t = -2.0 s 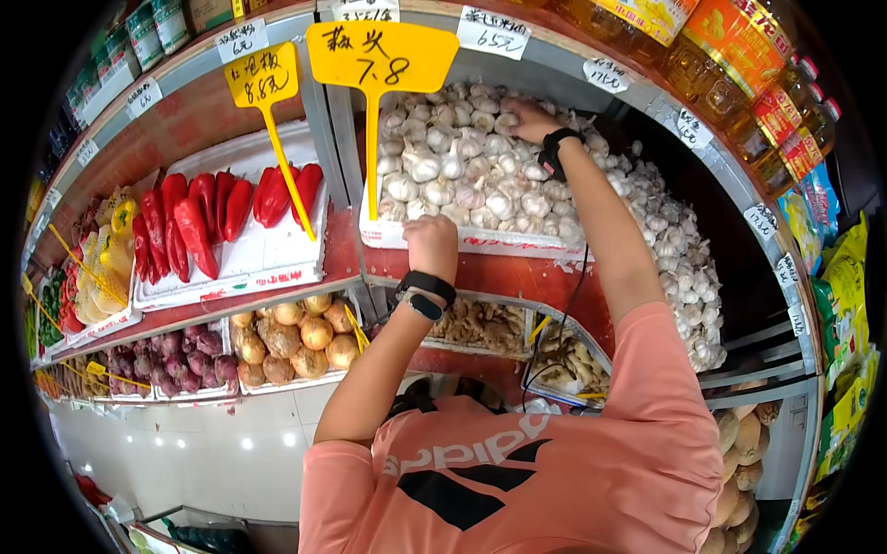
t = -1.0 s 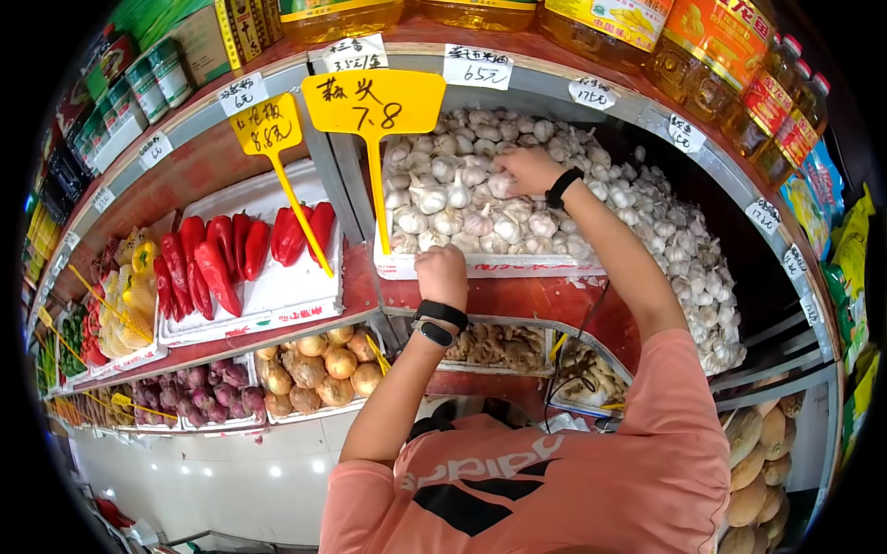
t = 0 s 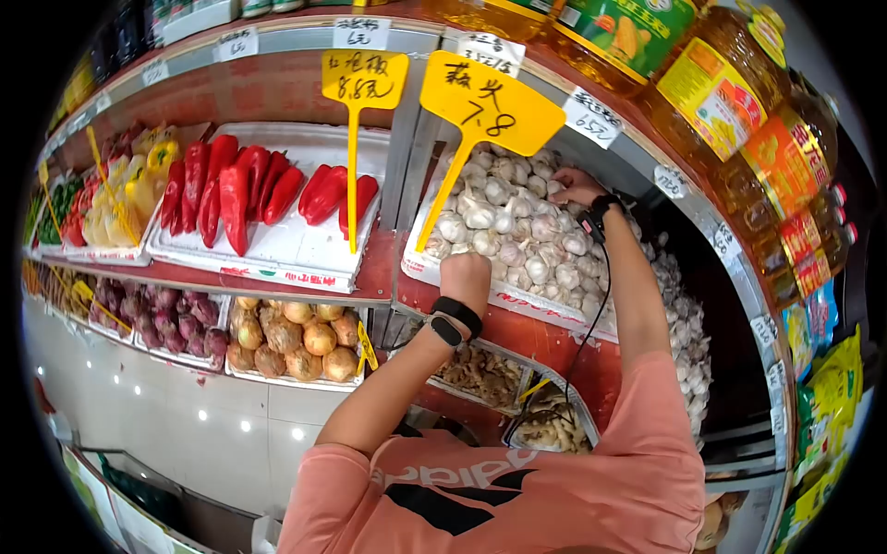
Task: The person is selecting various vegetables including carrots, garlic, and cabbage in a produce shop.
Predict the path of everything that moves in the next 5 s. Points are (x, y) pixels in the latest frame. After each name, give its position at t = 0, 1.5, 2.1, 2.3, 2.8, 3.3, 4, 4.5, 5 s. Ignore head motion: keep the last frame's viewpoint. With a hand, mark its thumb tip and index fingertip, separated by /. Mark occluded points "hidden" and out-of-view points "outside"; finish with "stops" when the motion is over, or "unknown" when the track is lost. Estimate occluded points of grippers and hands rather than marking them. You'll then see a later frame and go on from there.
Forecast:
white garlic bulb: (557, 190) (565, 216) stops
right hand: (551, 200)/(551, 185) (568, 221)/(566, 209) (605, 195)/(607, 187) (600, 219)/(602, 198) (599, 226)/(601, 207) (612, 219)/(613, 204) (604, 211)/(614, 194) (605, 214)/(613, 198) (572, 197)/(565, 182)

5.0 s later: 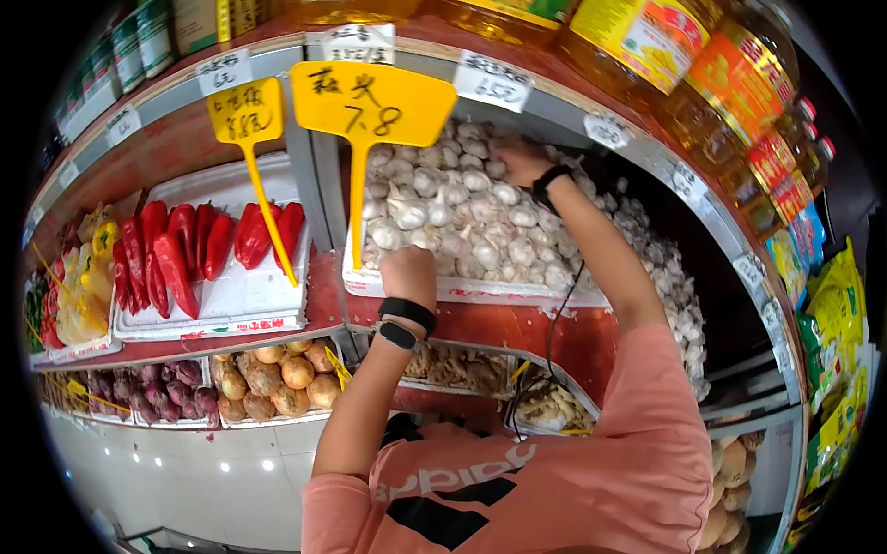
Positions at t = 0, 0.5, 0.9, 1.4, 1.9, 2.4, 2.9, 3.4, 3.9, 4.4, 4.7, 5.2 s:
white garlic bulb: hidden hidden hidden hidden hidden (570, 143) (552, 249) (549, 259) hidden hidden hidden hidden
right hand: (509, 168)/(498, 154) (500, 146)/(500, 141) (518, 123)/(523, 117) (536, 174)/(535, 166) (458, 137)/(454, 121) (560, 162)/(563, 137) (564, 251)/(564, 242) (553, 272)/(557, 248) (662, 308)/(673, 292) (655, 332)/(664, 315) (692, 353)/(708, 345) (678, 386)/(688, 376)

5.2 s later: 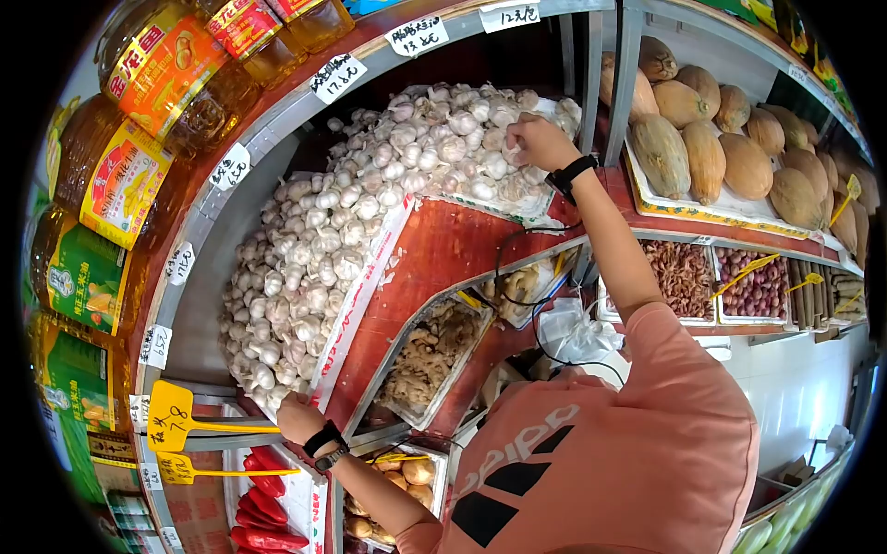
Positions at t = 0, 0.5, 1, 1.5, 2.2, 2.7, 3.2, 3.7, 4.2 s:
left hand: (300, 402)/(303, 400) (353, 321)/(342, 317) (458, 169)/(445, 148) (466, 150)/(448, 137) (556, 128)/(535, 108) (543, 132)/(524, 123) (550, 114)/(534, 90) (545, 109)/(537, 92) (554, 92)/(554, 86)
right hand: (523, 158)/(515, 142) (547, 138)/(546, 122) (655, 341)/(656, 336) (629, 417)/(636, 415) (641, 408)/(647, 405) (633, 431)/(638, 430) (628, 444)/(626, 445) (612, 464)/(609, 463) (609, 461)/(607, 461)

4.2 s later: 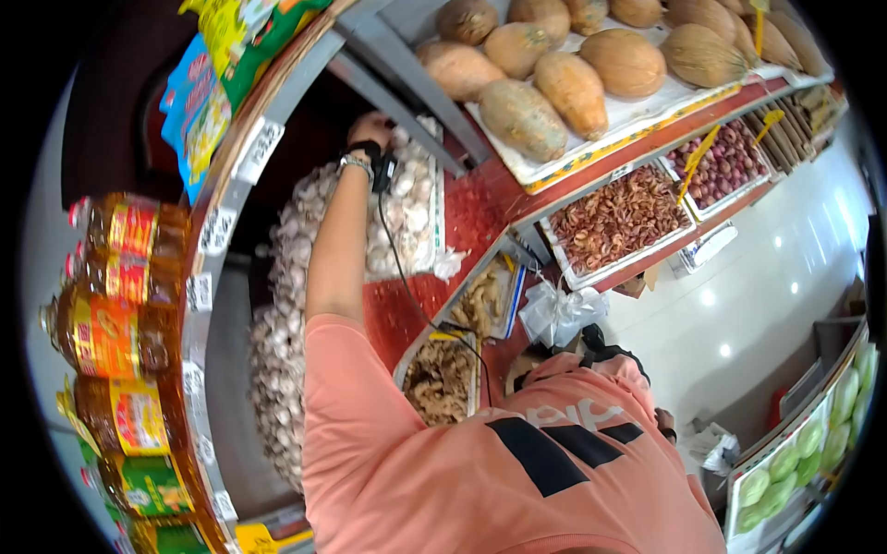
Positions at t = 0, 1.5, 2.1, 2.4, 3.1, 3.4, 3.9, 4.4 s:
white garlic bulb: hidden (384, 249) (419, 253) (417, 242) stops
white garlic bulb: hidden hidden hidden hidden hidden hidden (307, 213) (335, 251)
left hand: (390, 129)/(389, 122) (392, 265)/(365, 242) (418, 267)/(399, 237) (414, 264)/(400, 235) (337, 222)/(316, 206) (345, 202)/(324, 184) (335, 203)/(302, 192) (369, 236)/(337, 212)
right hand: (656, 407)/(656, 406) (665, 390)/(664, 392) (657, 342)/(656, 341) (667, 383)/(666, 384) (663, 359)/(663, 359) (668, 374)/(667, 374) (670, 382)/(669, 383) (670, 362)/(670, 362)

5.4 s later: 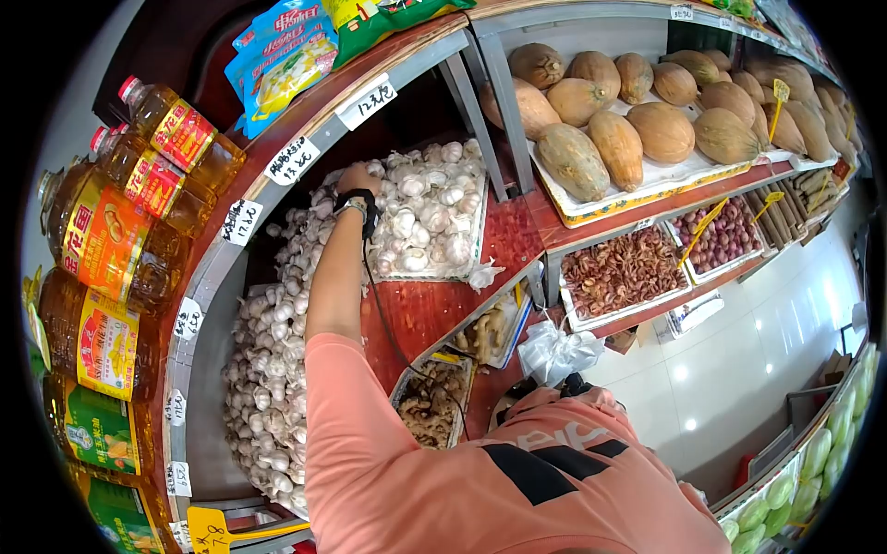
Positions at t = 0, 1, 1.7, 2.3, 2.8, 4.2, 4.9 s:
left hand: (375, 177)/(367, 164) (333, 213)/(312, 209) (365, 222)/(348, 207) (347, 191)/(340, 186) (355, 177)/(349, 176) (364, 183)/(351, 176) (374, 167)/(366, 163)
right hand: (641, 437)/(640, 437) (645, 410)/(644, 410) (642, 412)/(641, 414) (646, 412)/(646, 413) (633, 430)/(632, 431) (637, 410)/(636, 411) (642, 414)/(640, 416)

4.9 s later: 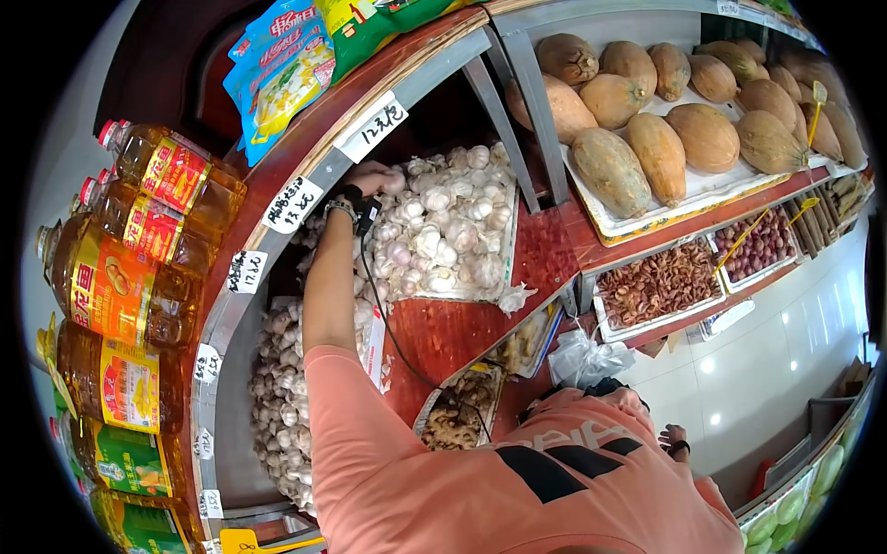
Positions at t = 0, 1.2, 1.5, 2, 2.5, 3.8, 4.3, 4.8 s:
left hand: (394, 176)/(385, 171) (395, 191)/(388, 180) (398, 191)/(393, 182) (381, 186)/(381, 175) (562, 358)/(556, 337) (751, 426)/(750, 424) (794, 387)/(792, 385) (814, 396)/(811, 393)
right hand: (667, 426)/(666, 427) (668, 420)/(667, 420) (666, 420)/(664, 421) (673, 442)/(670, 445) (697, 468)/(695, 466) outside (721, 540)/(714, 542) (764, 533)/outside

